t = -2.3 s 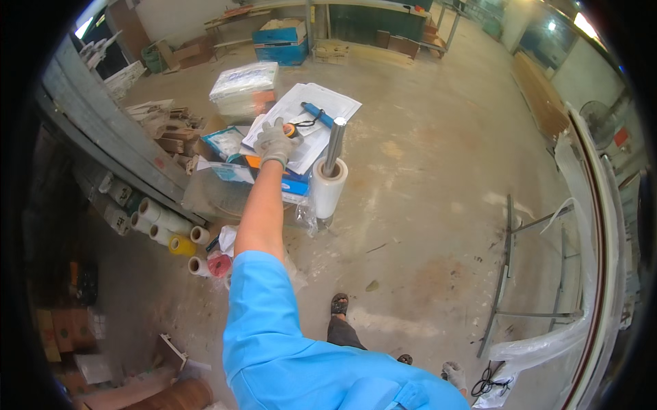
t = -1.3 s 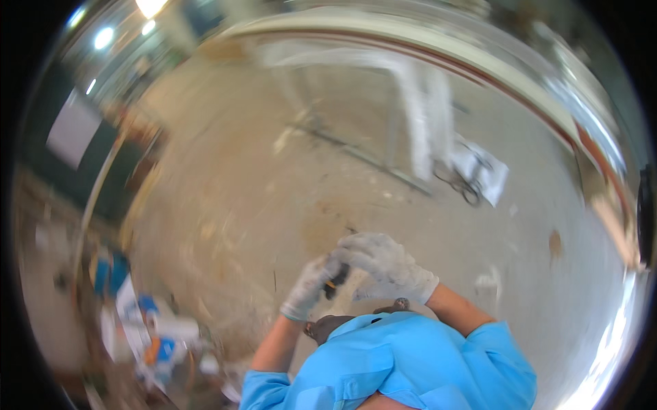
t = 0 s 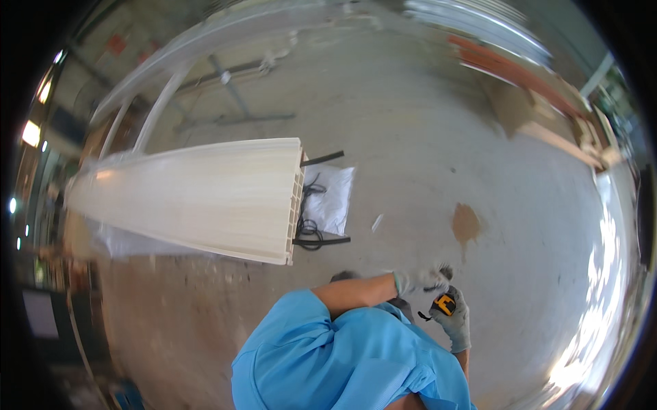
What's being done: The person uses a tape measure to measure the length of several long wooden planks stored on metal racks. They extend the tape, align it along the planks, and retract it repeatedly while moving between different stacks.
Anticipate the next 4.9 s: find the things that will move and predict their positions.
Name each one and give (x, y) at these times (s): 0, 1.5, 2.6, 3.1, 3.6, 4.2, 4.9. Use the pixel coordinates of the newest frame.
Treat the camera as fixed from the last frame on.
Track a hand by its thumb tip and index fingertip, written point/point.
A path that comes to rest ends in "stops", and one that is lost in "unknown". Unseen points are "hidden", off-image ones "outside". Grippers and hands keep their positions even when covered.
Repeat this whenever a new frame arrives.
yellow and black tape measure: (445, 304) (436, 37) outside outside outside outside outside
left hand: (446, 289)/(450, 281) (398, 26)/(400, 30) outside outside outside outside outside
right hand: (432, 312)/(444, 292) (437, 43)/(436, 44) outside/(400, 1) outside outside outside outside

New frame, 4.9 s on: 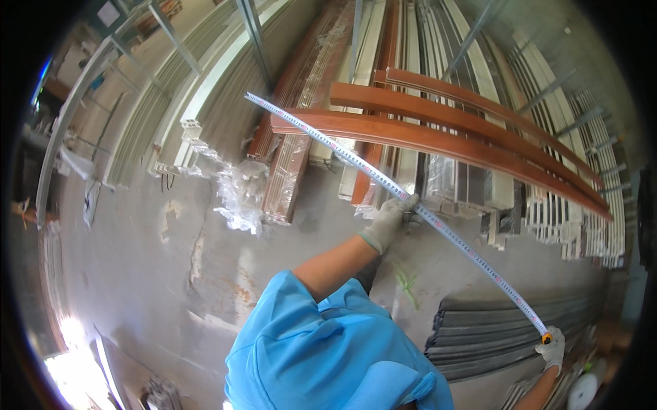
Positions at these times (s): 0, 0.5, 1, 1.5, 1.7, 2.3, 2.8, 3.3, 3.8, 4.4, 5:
yellow and black tape measure: (547, 338) (589, 229) (577, 187) (575, 175) (576, 174) (571, 177) (567, 174) (562, 178) (574, 203) (599, 206) (606, 210)
left hand: (415, 199)/(418, 202) (463, 155)/(464, 157) (450, 129)/(452, 133) (450, 131)/(453, 134) (451, 132)/(454, 135) (449, 131)/(452, 135) (447, 133)/(449, 137) (453, 146)/(459, 152) (539, 200)/(534, 207) (567, 187)/(565, 187) (577, 186)/(575, 187)
right hand: (538, 350)/(548, 332) (583, 243)/(584, 229) (571, 199)/(568, 186) (570, 187)/(566, 173) (571, 186)/(567, 172) (565, 190)/(561, 177) (562, 188)/(558, 174) (556, 190)/(551, 177) (576, 210)/(572, 198) (598, 211)/(595, 201) (603, 215)/(600, 208)

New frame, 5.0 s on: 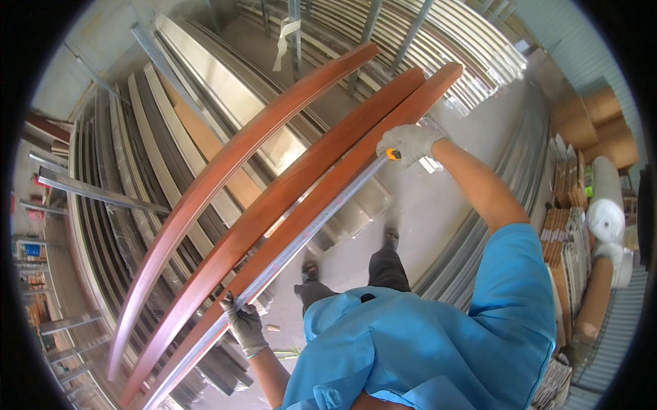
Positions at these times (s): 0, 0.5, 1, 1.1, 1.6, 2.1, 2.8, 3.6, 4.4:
yellow and black tape measure: (393, 154) (462, 85) (471, 68) (472, 66) (463, 67) (462, 68) (479, 88) (405, 255) (276, 390)
left hand: (220, 304)/(228, 293) (281, 238)/(288, 230) (319, 203)/(323, 199) (334, 191)/(338, 188) (347, 172)/(350, 175) (347, 173)/(352, 177) (345, 199)/(343, 197) (290, 351)/(290, 344) outside
right hand: (405, 160)/(381, 154) (464, 90)/(445, 83) (474, 78)/(458, 72) (474, 74)/(458, 68) (474, 74)/(457, 69) (473, 74)/(457, 68) (473, 96)/(461, 88) (411, 252)/(397, 249) (291, 365)/(273, 359)

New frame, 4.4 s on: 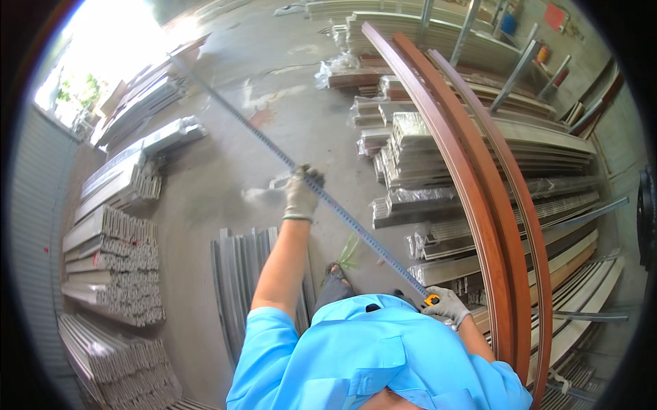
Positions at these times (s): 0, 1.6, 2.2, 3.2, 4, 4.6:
yellow and black tape measure: (432, 300) (323, 94) (305, 58) (284, 39) (300, 44) (292, 38)
left hand: (298, 162)/(307, 165) (300, 52)/(304, 55) (296, 43)/(299, 46) (312, 20)/(313, 23) (328, 24)/(328, 27) (332, 23)/(330, 27)
right hand: (424, 314)/(427, 292) (320, 120)/(333, 123) (297, 76)/(310, 83) (274, 62)/(284, 67) (287, 61)/(296, 65) (278, 52)/(287, 57)

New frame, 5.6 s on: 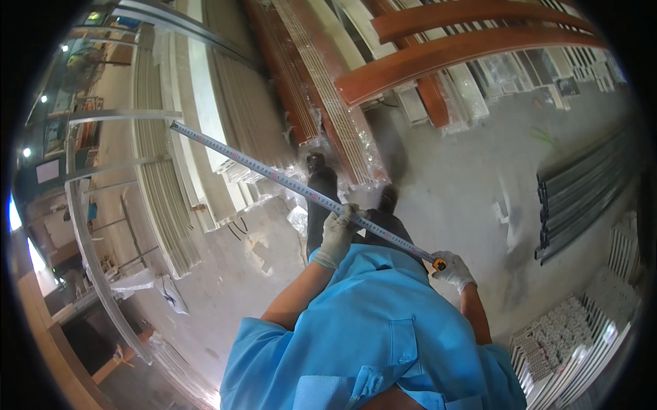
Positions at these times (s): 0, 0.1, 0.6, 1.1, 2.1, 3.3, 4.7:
yellow and black tape measure: (439, 264) (438, 266) (432, 272) (392, 234) hidden hidden hidden
left hand: (348, 208)/(355, 208) (345, 206)/(352, 206) (307, 128)/(313, 133) (357, 135)/(361, 139) (329, 93)/(331, 95) (325, 108)/(326, 110) (318, 137)/(320, 139)
right hand: (434, 274)/(434, 258) (431, 277)/(431, 260) (428, 284)/(431, 275) (388, 245)/(394, 236) (397, 285)/(404, 283) (398, 272)/(404, 270) (391, 275)/(395, 273)

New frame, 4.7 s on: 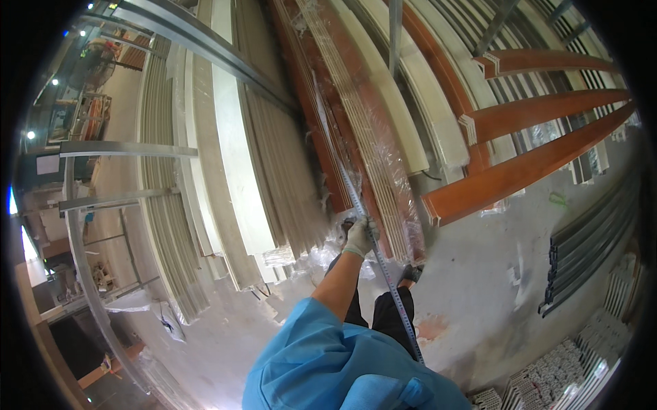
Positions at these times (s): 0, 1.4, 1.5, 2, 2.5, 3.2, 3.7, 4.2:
yellow and black tape measure: hidden (408, 282) (403, 277) (392, 304) (382, 214) (337, 141) (321, 119) (319, 112)
left hand: (363, 217)/(367, 220) (392, 224)/(397, 227) (385, 216)/(390, 221) (331, 111)/(336, 114) (293, 138)/(283, 127) (264, 151)/(249, 134) stops
right hand: (425, 360)/(428, 356) (400, 291)/(407, 280) (396, 287)/(403, 276) (390, 318)/(397, 308) (374, 218)/(380, 212) (330, 146)/(334, 142) (315, 123)/(319, 121) (314, 116)/(315, 113)

